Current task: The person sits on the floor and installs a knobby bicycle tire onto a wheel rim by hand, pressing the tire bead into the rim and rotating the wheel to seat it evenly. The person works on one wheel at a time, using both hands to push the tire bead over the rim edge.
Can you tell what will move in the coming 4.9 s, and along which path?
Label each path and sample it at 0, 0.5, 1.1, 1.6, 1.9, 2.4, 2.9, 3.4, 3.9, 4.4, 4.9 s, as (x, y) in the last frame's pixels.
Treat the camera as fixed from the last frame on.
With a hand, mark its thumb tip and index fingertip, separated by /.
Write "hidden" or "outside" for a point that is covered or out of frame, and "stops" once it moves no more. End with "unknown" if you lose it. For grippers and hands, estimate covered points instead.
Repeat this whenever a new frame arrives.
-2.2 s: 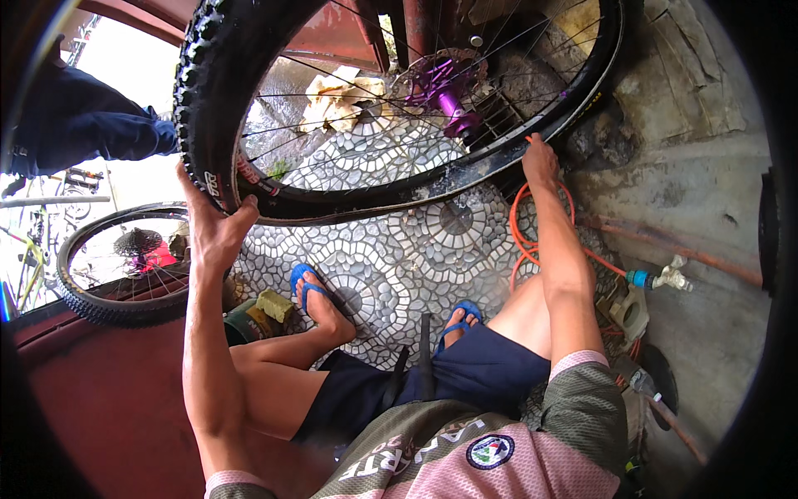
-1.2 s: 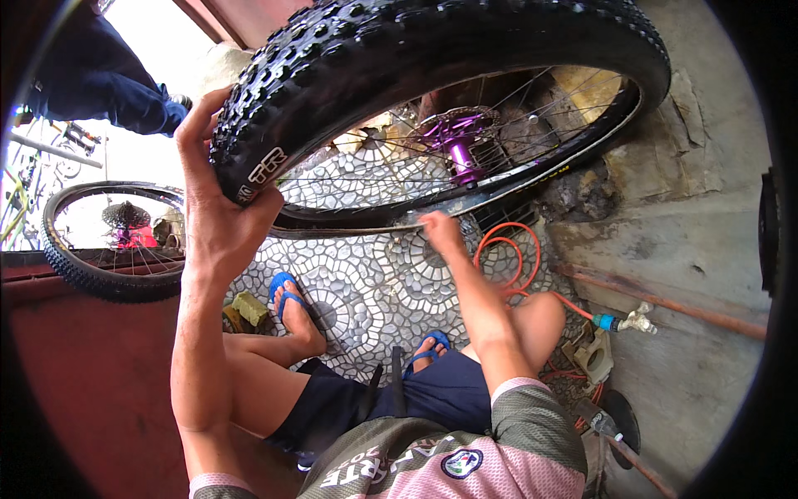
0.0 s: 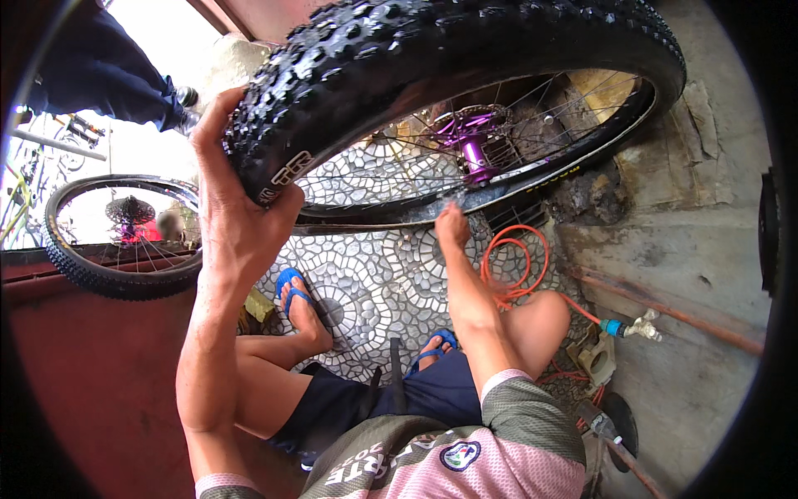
bicycle wheel with purple hub and knobby black tire: (456, 116) (446, 120) (438, 123) (457, 121) (457, 120) (475, 119) (486, 118) (487, 118) (472, 119) (466, 120) (475, 117)
left hand: (277, 181)/(234, 94) (270, 179)/(229, 87) (258, 190)/(214, 103) (269, 166)/(226, 79) (270, 151)/(231, 59) (291, 149)/(264, 43) (292, 132)/(272, 29) (297, 136)/(274, 33) (282, 164)/(249, 57) (281, 169)/(253, 63) (295, 165)/(260, 56)
right hand: (448, 208)/(447, 207) (442, 210)/(440, 205) (483, 192)/(483, 191) (484, 193)/(483, 191) (478, 195)/(475, 194) (482, 196)/(480, 194) (465, 198)/(466, 196) (446, 206)/(445, 204) (465, 197)/(462, 194) (461, 199)/(460, 198) (434, 211)/(433, 207)

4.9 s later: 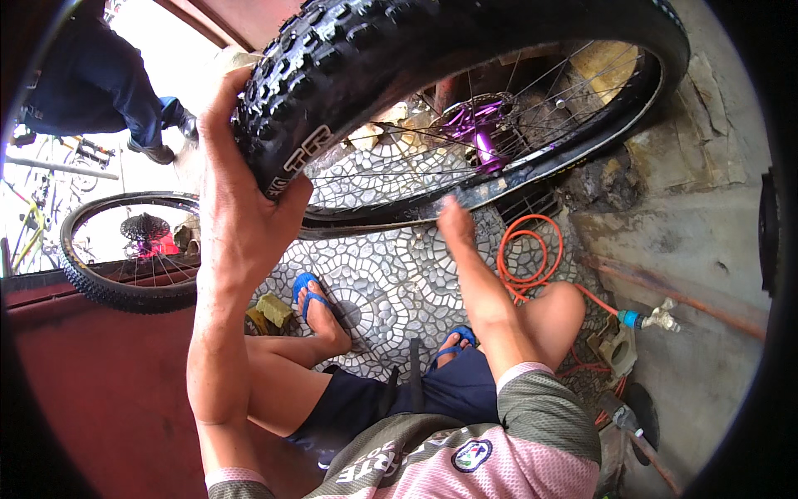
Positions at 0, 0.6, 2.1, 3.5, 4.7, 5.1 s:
bicycle wheel with purple hub and knobby black tire: (465, 112) (461, 121) (451, 128) (458, 192) (454, 156) (465, 187)
orange water hose: (529, 256) (536, 258) (549, 249) (599, 299) (517, 257) (595, 293)
left hand: (289, 177)/(240, 76) (281, 177)/(234, 81) (300, 242)/(236, 196) (325, 299)/(288, 229) (308, 294)/(320, 264) (304, 288)/(308, 244)
right hand: (447, 207)/(446, 203) (468, 214)/(464, 211) (498, 195)/(504, 196) (489, 249)/(493, 249) (440, 216)/(445, 214) (490, 206)/(495, 204)

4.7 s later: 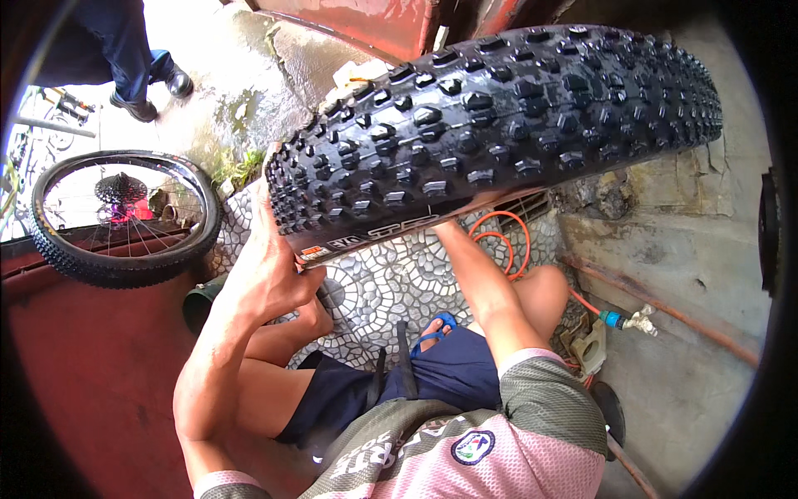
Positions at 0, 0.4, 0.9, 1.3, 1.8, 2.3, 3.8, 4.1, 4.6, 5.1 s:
bicycle wheel with purple hub and knobby black tire: (486, 140) (493, 172) (484, 117) (498, 145) (487, 119) (486, 128) (482, 117) stops
orange water hose: (505, 246) (577, 289) (522, 237) (506, 261) (521, 236) (506, 243) (518, 241) (519, 240) (497, 256) (485, 266)
left hand: (313, 268)/(328, 235) (309, 261)/(317, 211) (305, 262)/(310, 208) (307, 257)/(317, 224) (308, 251)/(310, 216) (313, 262)/(316, 218) (306, 262)/(280, 181) (306, 254)/(299, 193) (306, 253)/(298, 192) (311, 259)/(309, 203)
right hand: (433, 196)/(437, 195) (484, 193)/(488, 191) (456, 204)/(456, 205) (496, 188)/(498, 190) (455, 207)/(457, 210) (416, 212)/(416, 212) (454, 202)/(455, 206) (446, 203)/(447, 206) (460, 201)/(466, 202) (459, 207)/(465, 209)

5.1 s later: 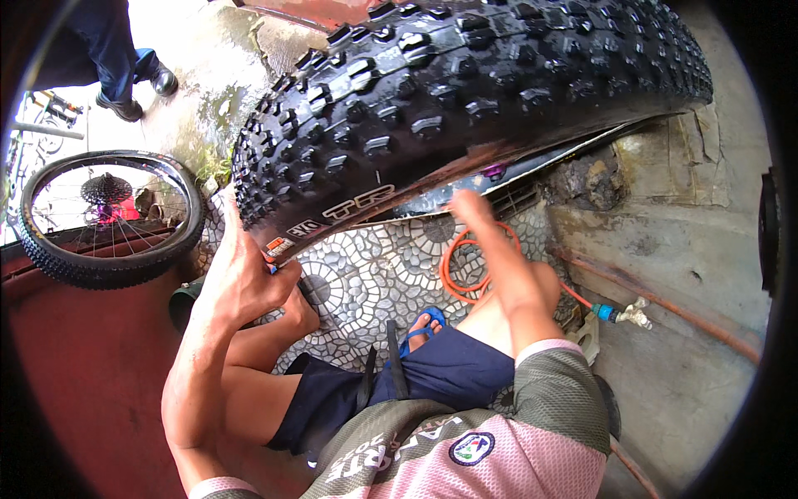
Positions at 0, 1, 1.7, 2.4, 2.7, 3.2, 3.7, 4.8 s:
bicycle wheel with purple hub and knobby black tire: (464, 110) (664, 215) (497, 102) (497, 96) (489, 97) (495, 105) (487, 105) (455, 73)
orange water hose: (471, 264) (500, 241) (470, 247) (443, 250) (438, 250) (445, 250) (440, 246) (442, 231)
left hand: (287, 262)/(285, 204) (725, 122)/(732, 92) (298, 83)/(243, 29) (296, 75)/(265, 30) (293, 77)/(272, 41) (292, 91)/(282, 51) (286, 97)/(270, 45) (273, 116)/(269, 30)
right hand: (444, 205)/(450, 206) (486, 190)/(494, 177) (353, 186)/(348, 175) (310, 159)/(313, 161) (291, 149)/(292, 145) (322, 164)/(321, 166) (316, 156)/(314, 159) (312, 139)/(311, 132)

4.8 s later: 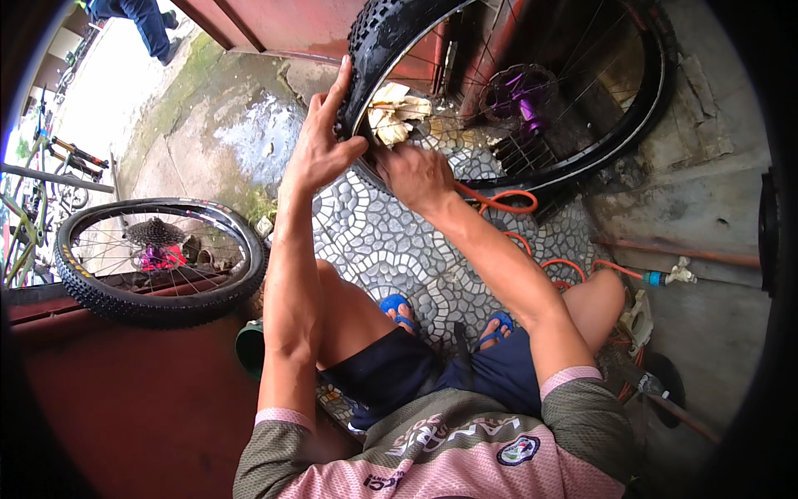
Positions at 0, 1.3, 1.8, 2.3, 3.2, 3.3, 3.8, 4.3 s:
orange water hose: (514, 231) (515, 234) (507, 212) (520, 257) (509, 265) (507, 263) (498, 279) (499, 280)
left hand: (356, 142)/(346, 62) (349, 146)/(336, 77) (354, 144)/(340, 74) (352, 163)/(330, 108) (345, 164)/(329, 140) stops
right hand: (386, 163)/(382, 157) (372, 168)/(375, 167) (391, 178)/(390, 179) (440, 206)/(445, 202) (399, 197)/(400, 195) (383, 193)/(383, 190) (401, 198)/(392, 197) (394, 196)/(385, 197)

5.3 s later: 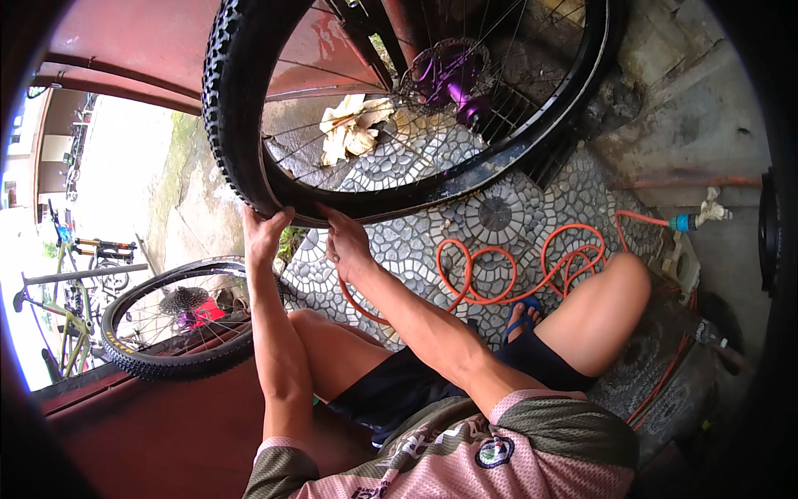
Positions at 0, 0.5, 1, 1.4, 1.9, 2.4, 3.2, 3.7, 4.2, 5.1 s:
bicycle wheel with purple hub and knobby black tire: (430, 77) (425, 78) (431, 69) (415, 67) (407, 73) (392, 87) (378, 81) (387, 89) (396, 87) (389, 87)
orange water hose: (493, 277) (488, 276) (494, 276) (521, 298) (606, 264) (522, 296) (507, 282) (516, 286) (533, 261) (553, 215)
left hand: (286, 206)/(277, 184) (281, 207)/(276, 180) (277, 191)/(262, 174) outside outside outside outside outside outside (265, 202)/(214, 158)
right hand: (323, 210)/(309, 203) (302, 206)/(291, 208) (335, 207)/(322, 207) (502, 65)/(482, 29) outside outside (259, 40)/(269, 31) outside outside outside

